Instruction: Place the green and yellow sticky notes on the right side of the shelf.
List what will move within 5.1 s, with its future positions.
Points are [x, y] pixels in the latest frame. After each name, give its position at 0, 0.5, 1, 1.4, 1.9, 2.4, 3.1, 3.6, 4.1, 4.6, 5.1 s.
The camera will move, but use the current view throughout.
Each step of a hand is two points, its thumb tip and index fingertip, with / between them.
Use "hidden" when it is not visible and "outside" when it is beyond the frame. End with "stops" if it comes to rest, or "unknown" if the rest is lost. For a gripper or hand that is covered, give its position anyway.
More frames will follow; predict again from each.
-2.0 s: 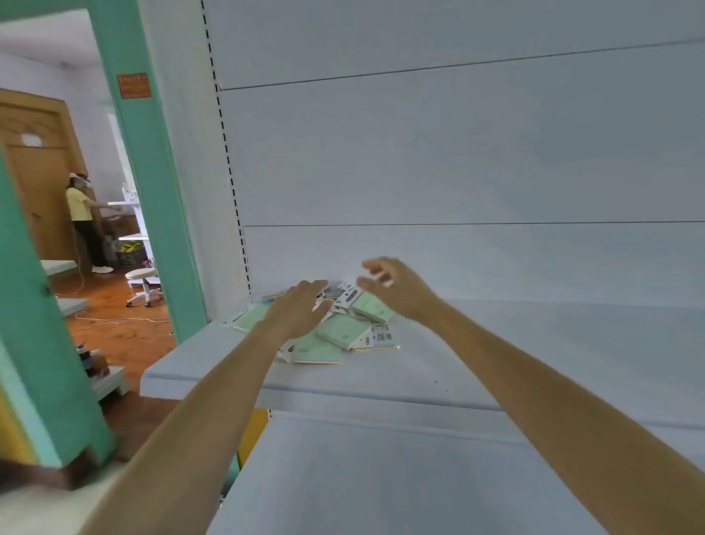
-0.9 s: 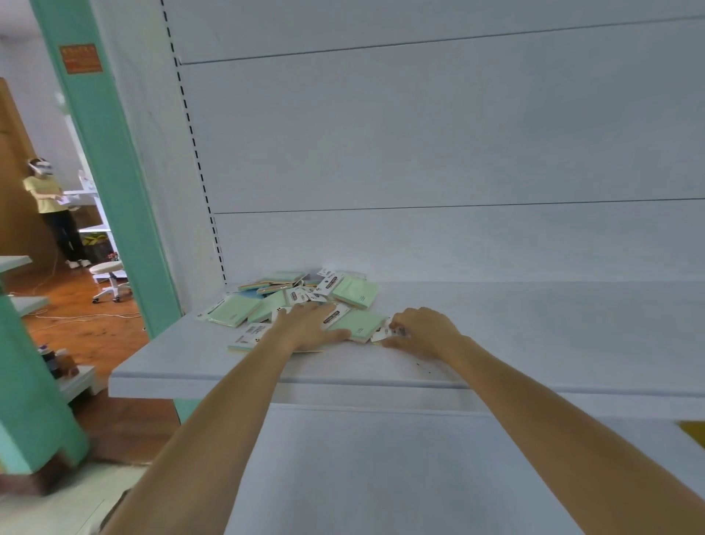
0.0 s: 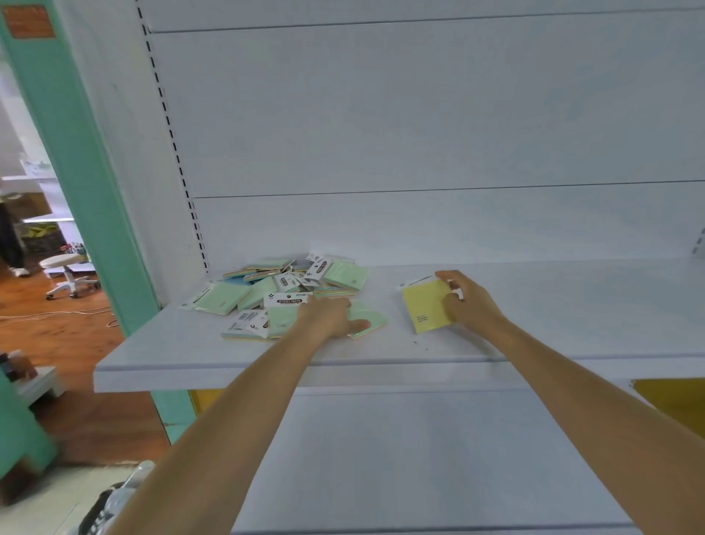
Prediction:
yellow sticky note pack: [427, 304] [477, 308] [609, 282] outside outside [701, 257] outside stops
green sticky note pack: [363, 320] [412, 318] [585, 274] [666, 249] [702, 242] [685, 255] [665, 260] [643, 269] stops
green sticky note pack: [284, 315] [284, 315] [284, 315] [284, 315] [284, 315] [284, 315] [284, 315] [284, 315] [284, 315] [297, 306] [292, 276]
left hand: [367, 322]/[349, 304] [388, 329]/[388, 295] [491, 295]/[487, 255] [591, 268]/[575, 235] [653, 261]/[629, 234] [656, 268]/[630, 260] [659, 267]/[629, 258] [528, 292]/[506, 279] [353, 317]/[335, 301] [310, 318]/[282, 287] [272, 277]/[285, 258]
right hand: [452, 295]/[437, 271] [492, 304]/[478, 281] [616, 282]/[601, 254] outside/[704, 247] outside outside/[695, 252] outside [568, 273]/[546, 261] [405, 290]/[392, 277] [342, 278]/[339, 254] [366, 260]/[350, 245]

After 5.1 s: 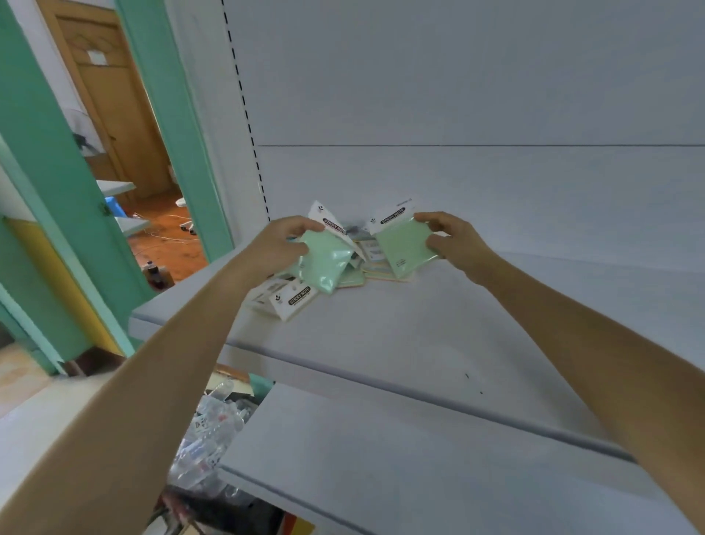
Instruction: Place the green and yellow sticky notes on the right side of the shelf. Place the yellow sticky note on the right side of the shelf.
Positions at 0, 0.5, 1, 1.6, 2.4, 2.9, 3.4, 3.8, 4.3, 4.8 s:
green sticky note pack: [403, 239] [456, 225] outside outside outside outside outside hidden hidden hidden
green sticky note pack: [327, 252] [362, 218] [550, 259] outside outside outside outside outside stops
yellow sticky note pack: [281, 298] [281, 298] [281, 298] [281, 298] [281, 298] [281, 298] [281, 298] [281, 298] [281, 298] [315, 301]
yellow sticky note pack: hidden hidden hidden hidden hidden hidden hidden hidden [428, 260] [382, 252]
left hand: [305, 249]/[324, 228] [341, 228]/[350, 200] [517, 260]/[526, 230] outside outside outside outside outside [396, 312]/[377, 285] [327, 312]/[301, 287]
right hand: [433, 241]/[415, 218] [477, 246]/[477, 211] outside outside outside outside outside outside [504, 291]/[483, 263] [388, 271]/[383, 243]

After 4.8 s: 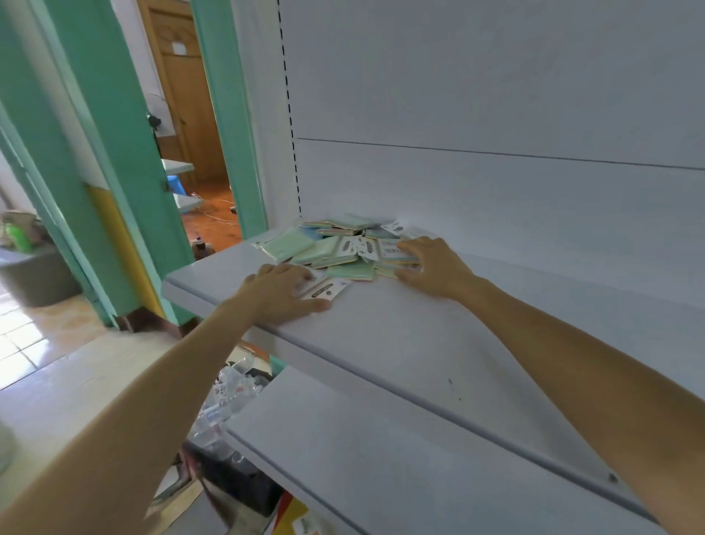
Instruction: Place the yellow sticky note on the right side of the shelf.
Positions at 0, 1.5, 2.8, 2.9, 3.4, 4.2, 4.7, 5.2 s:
yellow sticky note pack: [322, 289] [301, 267] outside outside outside outside outside outside
yellow sticky note pack: [394, 252] [430, 281] outside outside outside outside hidden hidden
left hand: [330, 301]/[312, 275] [294, 259]/[298, 263] outside outside outside outside outside [484, 355]/[472, 326]
right hand: [398, 271]/[398, 242] [453, 280]/[459, 254] unknown

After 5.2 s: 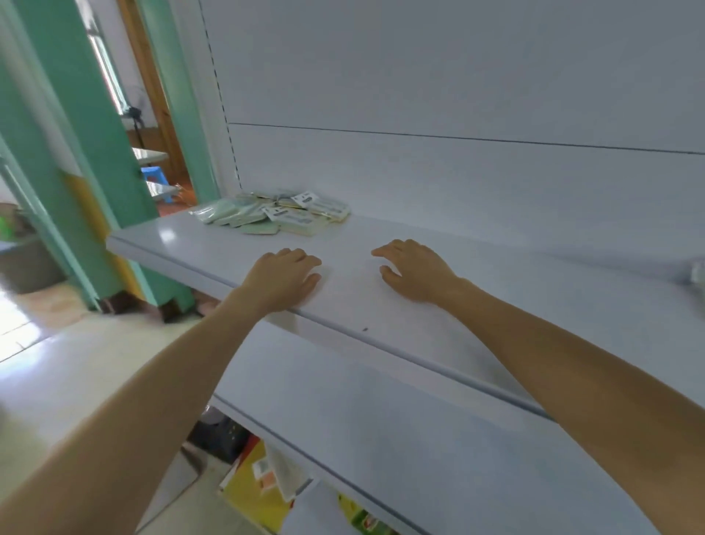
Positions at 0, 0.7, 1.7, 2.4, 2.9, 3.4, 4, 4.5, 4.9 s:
yellow sticky note pack: [293, 218] [300, 219] [305, 205] [488, 256] outside outside outside outside outside
yellow sticky note pack: [324, 206] [314, 202] [370, 203] [596, 270] outside outside outside hidden hidden
left hand: [318, 270]/[321, 255] [288, 225]/[297, 207] [314, 195]/[303, 196] [490, 236]/[489, 212] outside outside outside outside [542, 280]/[524, 264]
right hand: [383, 265]/[373, 249] [331, 215]/[326, 200] [401, 222]/[408, 194] [643, 304]/[654, 258] outside outside outside outside [664, 322]/[634, 314]

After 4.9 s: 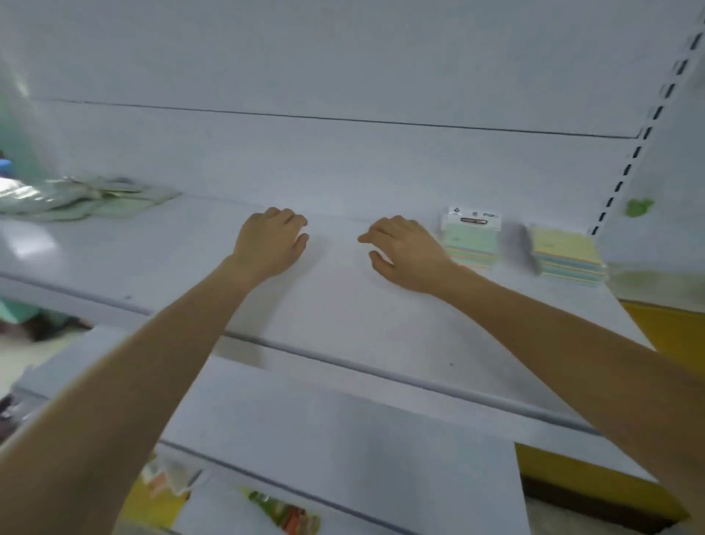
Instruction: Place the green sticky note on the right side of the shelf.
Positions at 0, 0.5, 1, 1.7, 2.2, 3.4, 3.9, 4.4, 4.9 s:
green sticky note pack: hidden [88, 200] [95, 202] [103, 209] [92, 199] [170, 202] [355, 225] [378, 221] [386, 231]
green sticky note pack: hidden hidden [55, 193] [49, 194] [31, 187] [98, 187] [285, 208] [341, 204] [350, 204]
left hand: [302, 235]/[296, 223] [81, 222]/[88, 208] [36, 203]/[39, 193] [43, 197]/[52, 188] [19, 164]/[5, 159] [81, 177]/[95, 163] [261, 205]/[280, 185] [320, 198]/[331, 180] [329, 199]/[336, 181]
right hand: [377, 258]/[372, 255] [155, 231]/[153, 218] [109, 202]/[120, 192] [117, 214]/[129, 204] [123, 203]/[121, 185] [198, 221]/[199, 188] [379, 244]/[380, 208] [400, 232]/[400, 203] [403, 239]/[408, 219]

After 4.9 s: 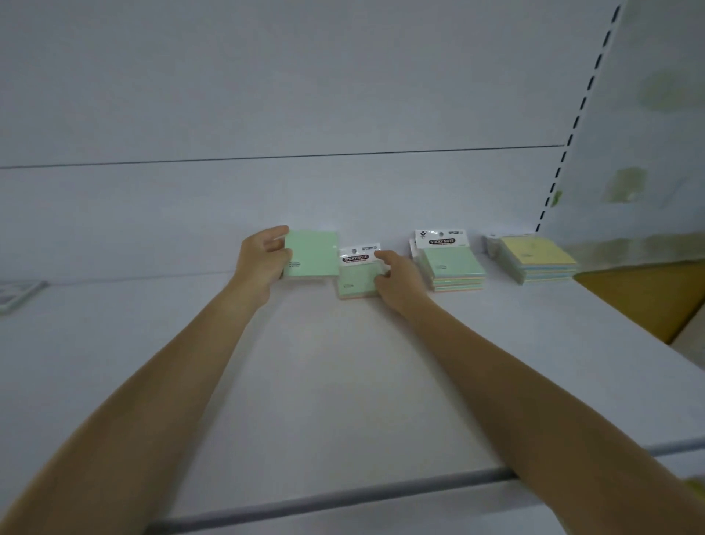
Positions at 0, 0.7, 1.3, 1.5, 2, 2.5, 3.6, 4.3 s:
green sticky note pack: [360, 274] [360, 292] [360, 291] [387, 257] [448, 265] [447, 267] hidden hidden
green sticky note pack: [312, 253] [356, 269] [363, 268] [387, 237] [445, 245] [445, 248] hidden hidden
left hand: [287, 253]/[287, 228] [336, 270]/[331, 249] [345, 272]/[341, 249] [368, 239]/[363, 220] [425, 252]/[420, 235] [432, 253]/[421, 242] outside outside
right hand: [382, 279]/[376, 254] [397, 258]/[388, 249] [381, 272]/[384, 244] [407, 242]/[407, 217] [465, 246]/[458, 228] [469, 246]/[461, 232] outside outside

